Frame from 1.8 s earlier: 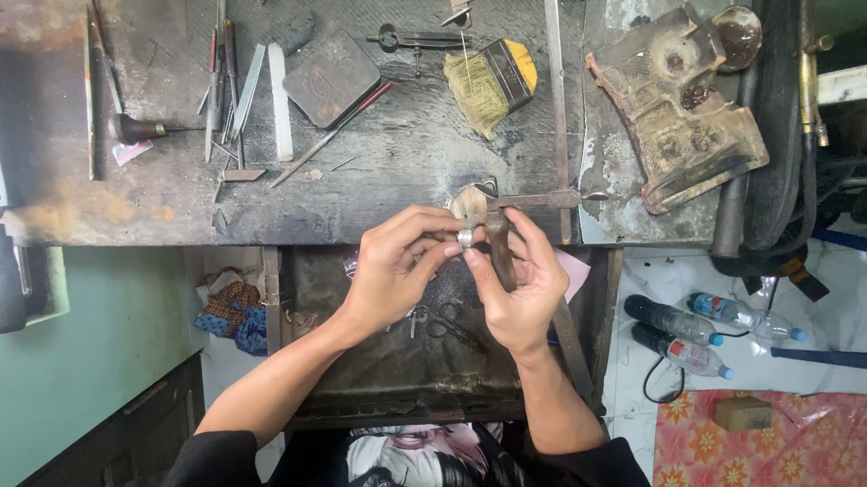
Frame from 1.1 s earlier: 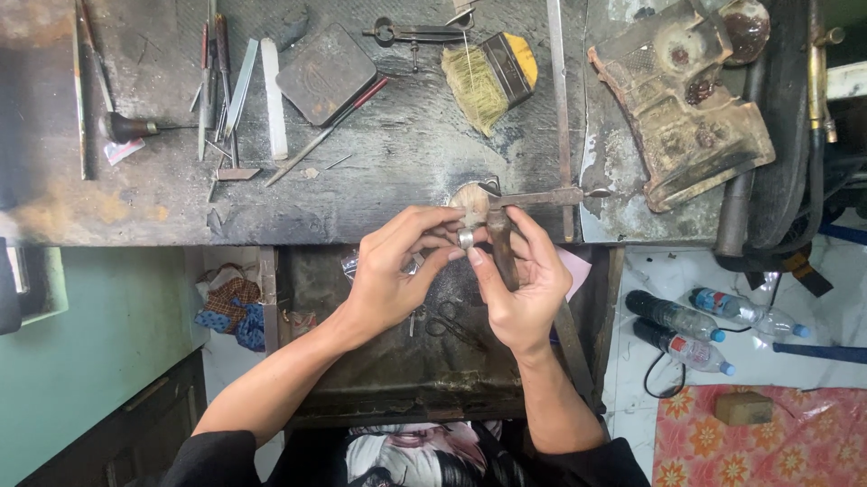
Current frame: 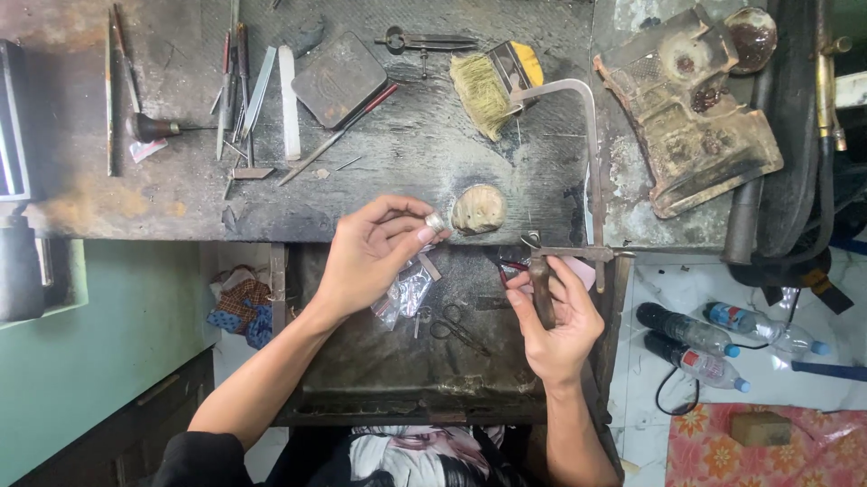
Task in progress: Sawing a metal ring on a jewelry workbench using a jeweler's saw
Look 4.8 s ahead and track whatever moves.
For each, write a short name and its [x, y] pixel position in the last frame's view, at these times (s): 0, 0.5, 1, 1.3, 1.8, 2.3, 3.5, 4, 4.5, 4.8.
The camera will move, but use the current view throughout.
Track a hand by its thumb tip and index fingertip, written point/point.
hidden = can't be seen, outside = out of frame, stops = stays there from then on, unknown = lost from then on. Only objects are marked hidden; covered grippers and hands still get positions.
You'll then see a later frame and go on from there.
silver ring: [435, 222] [475, 268] [471, 260] [468, 260] [465, 262] [466, 263] [459, 257] [432, 226] [415, 216] [415, 216]
jeweler's saw: [596, 210] [612, 203] [613, 194] [599, 187] [582, 185] [583, 187] [596, 202] [605, 205] [603, 212] [588, 220]
left hand: [431, 234]/[430, 209] [469, 280]/[467, 254] [476, 273]/[464, 262] [478, 273]/[467, 264] [471, 275]/[460, 265] [475, 277]/[461, 268] [465, 272]/[457, 259] [439, 239]/[439, 239] [419, 254]/[400, 273] [320, 150]/[280, 127]
right hand: [513, 291]/[547, 256] [483, 277]/[528, 243] [485, 265]/[524, 233] [482, 264]/[515, 232] [481, 266]/[509, 232] [480, 268]/[509, 235] [511, 259]/[534, 233] [534, 271]/[558, 249] [538, 274]/[559, 254] [530, 291]/[540, 268]

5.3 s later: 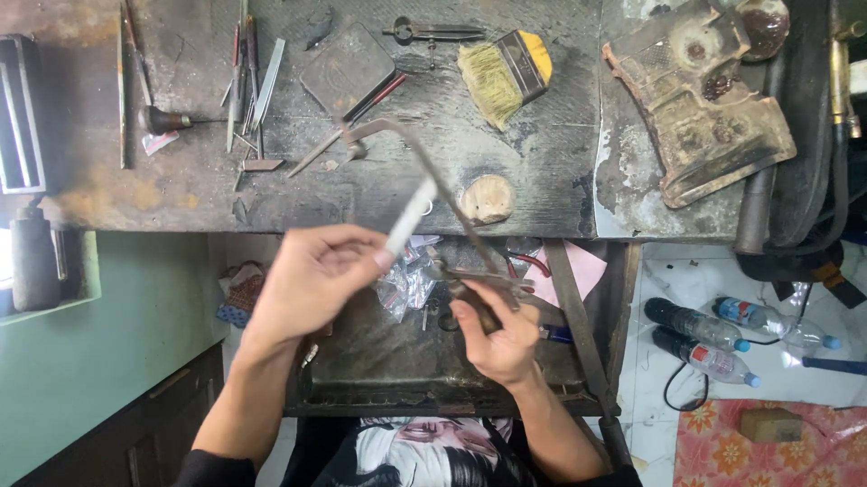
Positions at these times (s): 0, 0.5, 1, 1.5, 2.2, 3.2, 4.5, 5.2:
silver ring: [427, 207] [427, 207] [458, 204] [457, 191] [468, 202] [466, 191] [465, 205] [465, 206]
jeweler's saw: [467, 230] [551, 226] [567, 220] [559, 222] [506, 223] [516, 220] [501, 211] [502, 212]
white wax stick: [409, 221] [288, 95] stops
left hand: [392, 261]/[394, 242] [409, 220]/[427, 182] [448, 199]/[459, 189] [454, 202]/[457, 162] [465, 211]/[465, 203] [464, 198]/[469, 184] [455, 208]/[457, 210] [452, 207]/[455, 210]
right hand: [458, 302]/[459, 286] [508, 294]/[514, 275] [523, 295]/[539, 269] [509, 302]/[537, 266] [478, 300]/[483, 277] [489, 293]/[495, 271] [473, 283]/[480, 259] [473, 288]/[479, 262]

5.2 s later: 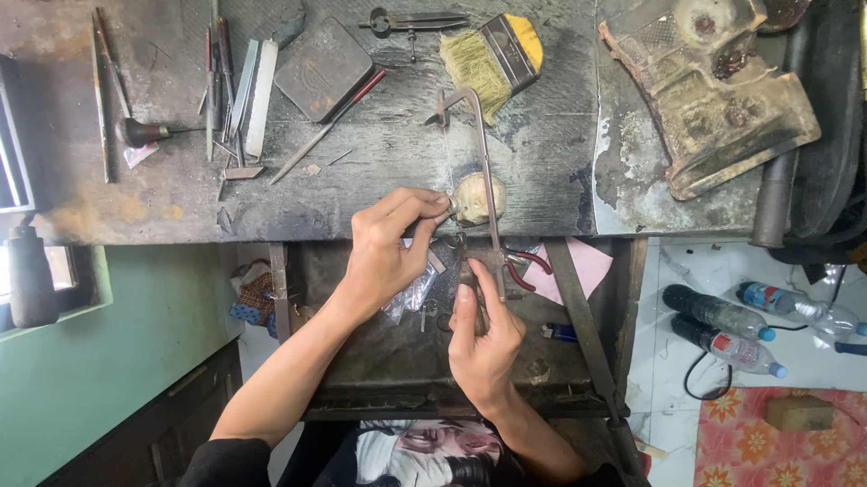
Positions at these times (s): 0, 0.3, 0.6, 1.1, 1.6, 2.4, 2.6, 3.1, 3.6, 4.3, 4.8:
jeweler's saw: [492, 212] [495, 214] [498, 228] [500, 245] [494, 215] [496, 229] [498, 234] [494, 225] [503, 248] [501, 248] [496, 222]
right hand: [463, 293]/[470, 265] [468, 296]/[473, 267] [465, 306]/[473, 276] [469, 327]/[475, 298] [466, 295]/[471, 264] [465, 314]/[470, 282] [470, 318]/[473, 287] [463, 307]/[470, 276] [475, 332]/[477, 301] [468, 331]/[475, 300] [463, 304]/[471, 272]

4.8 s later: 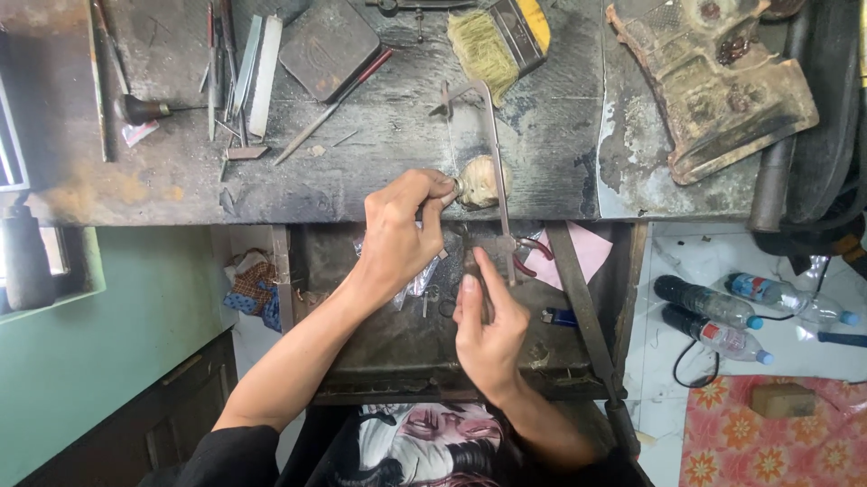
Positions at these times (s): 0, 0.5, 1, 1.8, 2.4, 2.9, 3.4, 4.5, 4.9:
silver ring: [454, 188] [452, 188] [454, 186] [474, 221] stops
jeweler's saw: [501, 203] [517, 226] [587, 224] [600, 126] [607, 129] [605, 132] [615, 150] [620, 149] [607, 149]
left hand: [433, 193]/[444, 194] [434, 193]/[445, 194] [449, 197]/[446, 194] [474, 231]/[470, 208] [478, 232]/[471, 208] [474, 233]/[470, 209] [474, 239]/[462, 204] [463, 222]/[461, 214] [462, 216]/[470, 209]
right hand: [468, 285]/[476, 254] [489, 316]/[495, 282] [515, 303]/[528, 275] [488, 228]/[532, 176] [491, 229]/[538, 177] [491, 234]/[536, 183] [485, 242]/[533, 194] [491, 235]/[542, 190] [484, 238]/[531, 190]

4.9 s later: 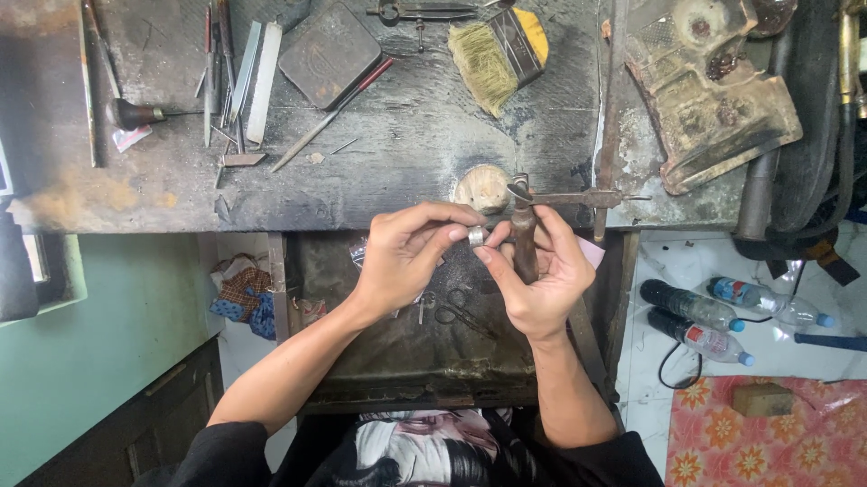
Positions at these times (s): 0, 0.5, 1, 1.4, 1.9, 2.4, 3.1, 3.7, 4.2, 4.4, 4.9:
silver ring: [477, 235] [480, 235] [475, 230] [475, 231] [473, 241] [467, 239] [384, 196] [378, 196] [420, 233] [439, 243] [437, 240]
jeweler's saw: [607, 162] [605, 161] [568, 139] [529, 132] [515, 126] stops
left hand: [464, 226]/[473, 219] [473, 238]/[480, 225] [472, 238]/[470, 202] [473, 243]/[466, 197] [469, 247]/[459, 204] [461, 243]/[454, 199] [384, 208]/[353, 176] [379, 209]/[346, 177] [419, 243]/[387, 199] [437, 254]/[411, 211] [435, 250]/[407, 205]
right hand: [485, 247]/[532, 200] [485, 245]/[532, 199] [572, 197]/[589, 174] [583, 182]/[603, 168] [470, 245]/[479, 244] [468, 247]/[469, 248] [330, 30]/[325, 21] [338, 24]/[344, 26] [433, 228]/[431, 238] [451, 241]/[451, 248] [446, 241]/[446, 245]

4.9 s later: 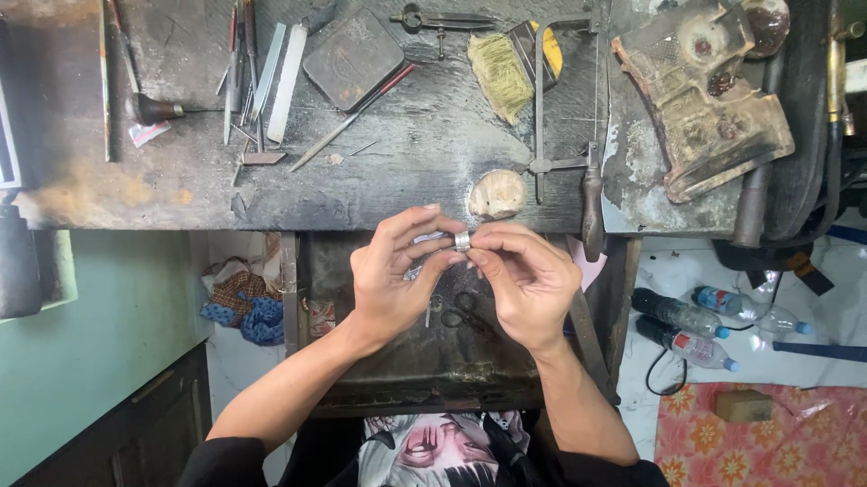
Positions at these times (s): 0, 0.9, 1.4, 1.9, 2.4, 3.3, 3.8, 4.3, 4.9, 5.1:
left hand: [458, 250]/[434, 206] [455, 247]/[433, 219] [454, 252]/[427, 215] [456, 255]/[427, 216] [458, 257]/[427, 217] [456, 253]/[433, 228] [455, 257]/[434, 223] [460, 259]/[438, 214] stops
right hand: [471, 242]/[471, 245] [463, 249]/[474, 252] [463, 248]/[475, 243] [466, 256]/[480, 248] [467, 258]/[477, 247] stops

